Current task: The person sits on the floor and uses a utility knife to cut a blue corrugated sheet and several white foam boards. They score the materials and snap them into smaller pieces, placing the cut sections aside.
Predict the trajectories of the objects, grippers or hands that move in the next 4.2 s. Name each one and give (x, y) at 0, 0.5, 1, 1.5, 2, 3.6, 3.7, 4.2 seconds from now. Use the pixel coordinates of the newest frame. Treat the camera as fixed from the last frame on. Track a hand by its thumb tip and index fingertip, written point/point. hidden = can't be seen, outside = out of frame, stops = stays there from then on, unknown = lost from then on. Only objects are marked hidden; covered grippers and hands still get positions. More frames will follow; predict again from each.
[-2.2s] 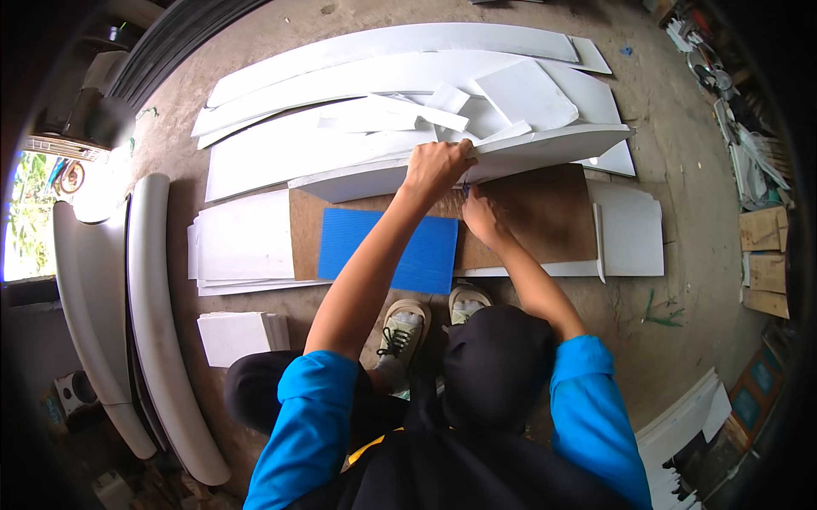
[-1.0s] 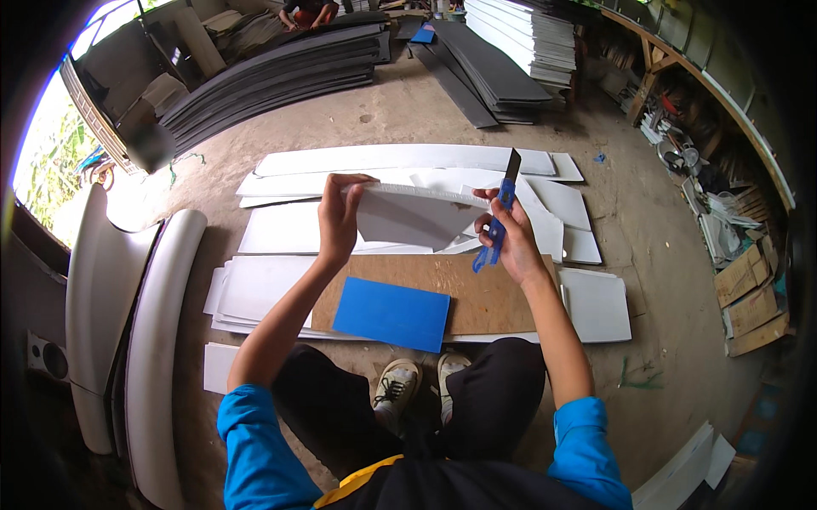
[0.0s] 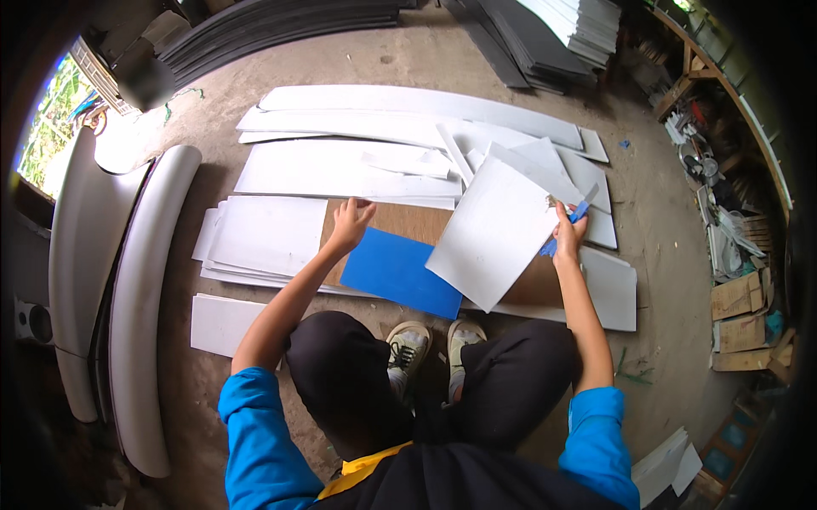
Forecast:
blue utility knife: (576, 215) (546, 271) (505, 278) (508, 266) (517, 227) (517, 245) stops
blue corrugated sheet: (400, 272) (402, 278) (309, 231) (419, 232) (432, 252) stops
white rectangular foam board piece: (495, 231) (482, 230) (438, 229) (457, 198) (449, 204) (435, 266) stops
left hand: (377, 210)/(366, 203) (369, 265)/(339, 241) (250, 209)/(242, 206) (359, 199)/(355, 197) (405, 190)/(400, 186) (375, 248)/(370, 235) (375, 248)/(369, 234) (383, 252)/(373, 231)
right hand: (558, 202)/(565, 206) (548, 252)/(547, 255) (500, 265)/(507, 270) (507, 246)/(500, 258) (501, 224)/(509, 225) (499, 249)/(509, 243) (499, 251)/(509, 245) (494, 255)/(506, 251)

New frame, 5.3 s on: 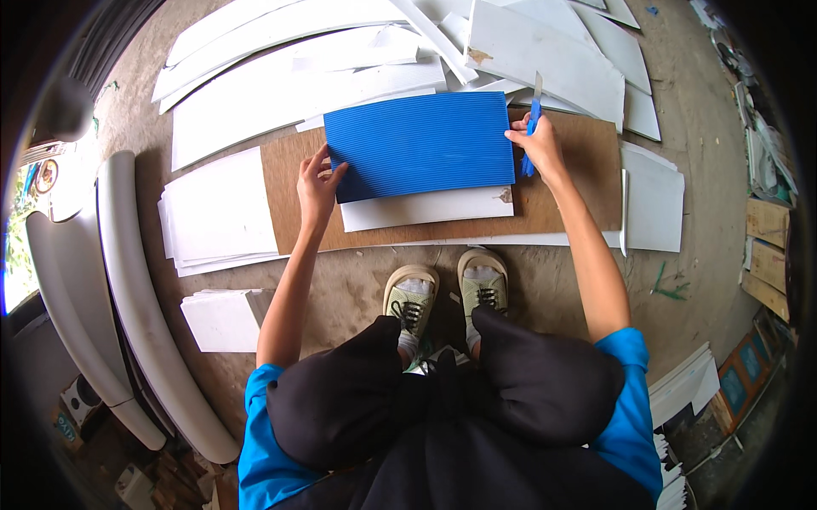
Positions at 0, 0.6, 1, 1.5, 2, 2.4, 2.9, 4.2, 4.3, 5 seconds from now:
blue utility knife: (532, 124) (535, 135) (540, 144) (538, 147) (537, 141) (537, 143) (539, 161) (539, 157) (542, 154) (540, 161)
blue corrugated sheet: (420, 144) (422, 157) (425, 163) (424, 167) (424, 162) (424, 163) (426, 179) stops
left hand: (345, 165)/(329, 143) (350, 176)/(334, 156) (352, 183)/(336, 159) (353, 187)/(337, 165) (352, 184)/(337, 164) (351, 183)/(336, 161) (351, 198)/(337, 174) (357, 198)/(322, 176) (349, 192)/(339, 177) (347, 198)/(339, 180)
right hand: (507, 134)/(521, 123) (507, 145)/(523, 136) (511, 156)/(528, 142) (512, 161)/(526, 148) (510, 152)/(525, 142) (512, 154)/(527, 143) (512, 172)/(528, 162) (511, 168)/(527, 156) (512, 169)/(529, 156) (513, 173)/(528, 163)

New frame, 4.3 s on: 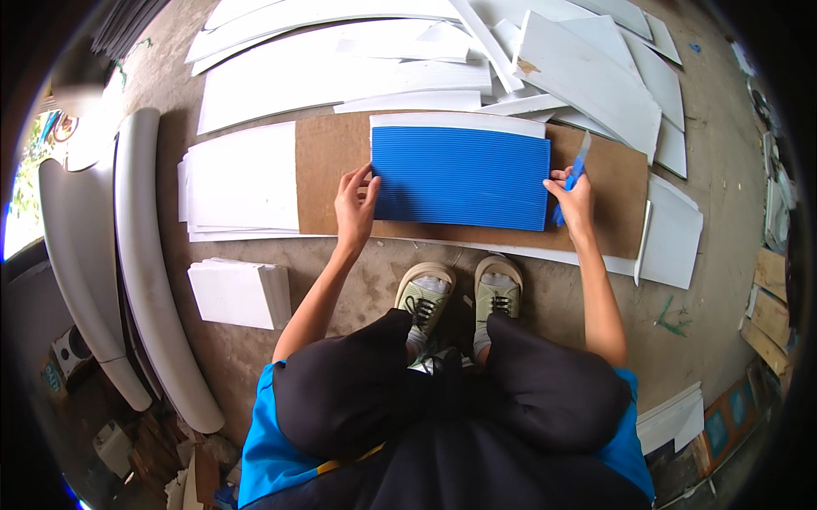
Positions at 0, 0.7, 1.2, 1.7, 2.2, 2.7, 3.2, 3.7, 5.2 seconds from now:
blue utility knife: (574, 172) (571, 179) (558, 174) (553, 177) (571, 176) (571, 183) (573, 210) (556, 216) (560, 174)
left hand: (380, 180)/(371, 164) (376, 185)/(371, 166) (387, 191)/(366, 163) (392, 191)/(365, 159) (390, 228)/(363, 179) (406, 225)/(384, 180) (509, 237)/(523, 181) (526, 233)/(544, 188) (398, 171)/(359, 149)
right hand: (543, 182)/(562, 172) (543, 186)/(559, 178) (546, 185)/(555, 179) (542, 184)/(552, 174) (554, 181)/(565, 173) (551, 185)/(565, 176) (554, 205)/(566, 202) (535, 216)/(549, 212) (536, 177)/(551, 176)

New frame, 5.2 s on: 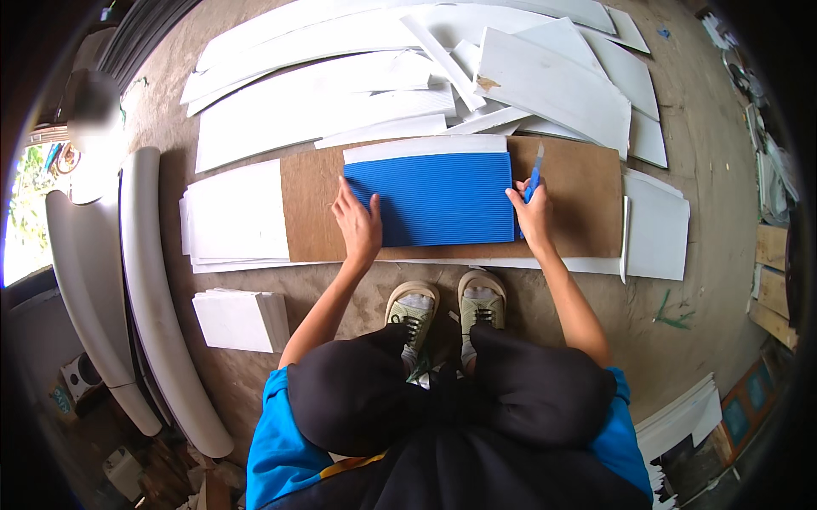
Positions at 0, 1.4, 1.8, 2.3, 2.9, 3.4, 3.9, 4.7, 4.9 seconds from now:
blue utility knife: (532, 184) (470, 159) (478, 155) (460, 170) (461, 163) (461, 157) (460, 159) stops
blue corrugated sheet: (430, 199) (406, 194) stops
white rectangular foam board piece: (426, 145) (458, 174) (460, 179) (454, 149) (444, 137) (478, 228) (479, 232) (451, 148) (452, 143)
left hand: (376, 197)/(339, 180) (404, 209)/(354, 183) (400, 209)/(352, 187) (379, 141)/(361, 132) (417, 278)/(369, 219) (419, 289)/(385, 230) (413, 287)/(382, 229) (448, 279)/(429, 221) (407, 185)/(376, 153)
right hand: (509, 189)/(523, 186) (460, 173)/(478, 157) (468, 164)/(475, 160) (447, 184)/(459, 169) stops

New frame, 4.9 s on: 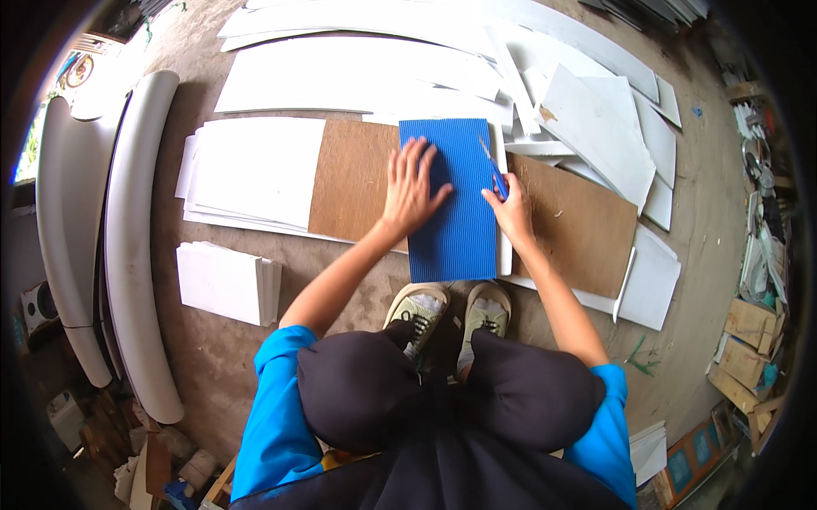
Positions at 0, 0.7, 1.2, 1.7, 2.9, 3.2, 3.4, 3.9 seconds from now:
blue utility knife: (498, 178) (493, 203) (487, 275) (484, 273) (509, 236) stops
white rectangular foam board piece: (500, 159) (501, 175) (502, 195) (501, 193) (504, 183) stops
left hand: (451, 187)/(431, 146) (446, 143)/(429, 125) (445, 141)/(431, 122) (445, 140)/(430, 122) (421, 165)/(395, 140) (423, 167)/(398, 141) (424, 181)/(398, 152) (424, 184)/(398, 155)
right hand: (483, 192)/(498, 180) (481, 225)/(499, 191) (482, 288)/(489, 252) (481, 280)/(489, 246) (489, 244)/(502, 221) (491, 244)/(502, 219) (491, 242)/(503, 201) (491, 243)/(501, 202)

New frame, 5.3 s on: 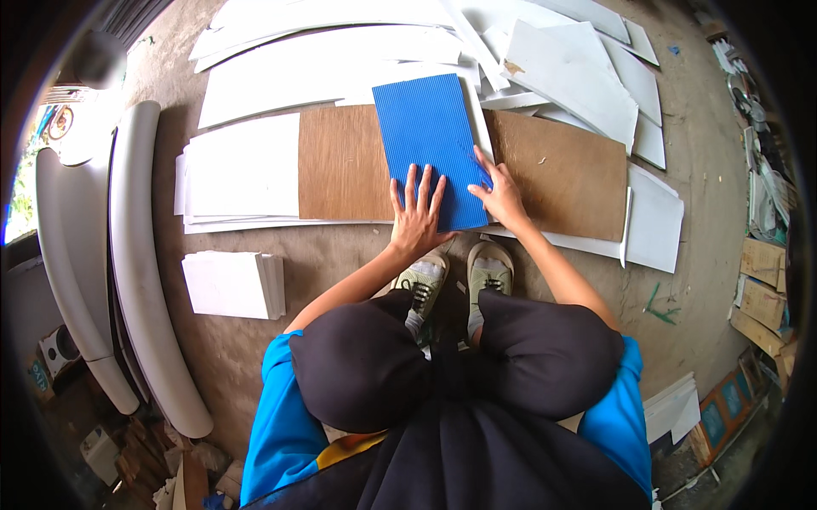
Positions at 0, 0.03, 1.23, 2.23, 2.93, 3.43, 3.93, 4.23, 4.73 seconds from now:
blue utility knife: (484, 168) (483, 167) (511, 142) (480, 136) (455, 103) (456, 123) (481, 187) (478, 184) (494, 234)
blue corrugated sheet: (429, 150) (429, 151) (431, 173) (427, 177) stops
white rectangular foam board piece: (477, 127) (477, 126) (481, 133) (509, 145) stops
left hand: (460, 230)/(441, 178) (462, 228)/(441, 177) (431, 128)/(427, 103) (440, 142)/(431, 107) (447, 140)/(433, 105) (448, 141)/(440, 109) (449, 155)/(434, 117) (456, 214)/(435, 132) (455, 213)/(433, 131)
right hand: (472, 187)/(478, 147) (471, 188)/(478, 146) (519, 144)/(513, 176) (479, 145)/(481, 150) (457, 109)/(468, 115) (462, 137)/(469, 136) (487, 199)/(491, 197) (481, 192)/(488, 195) (497, 243)/(505, 244)

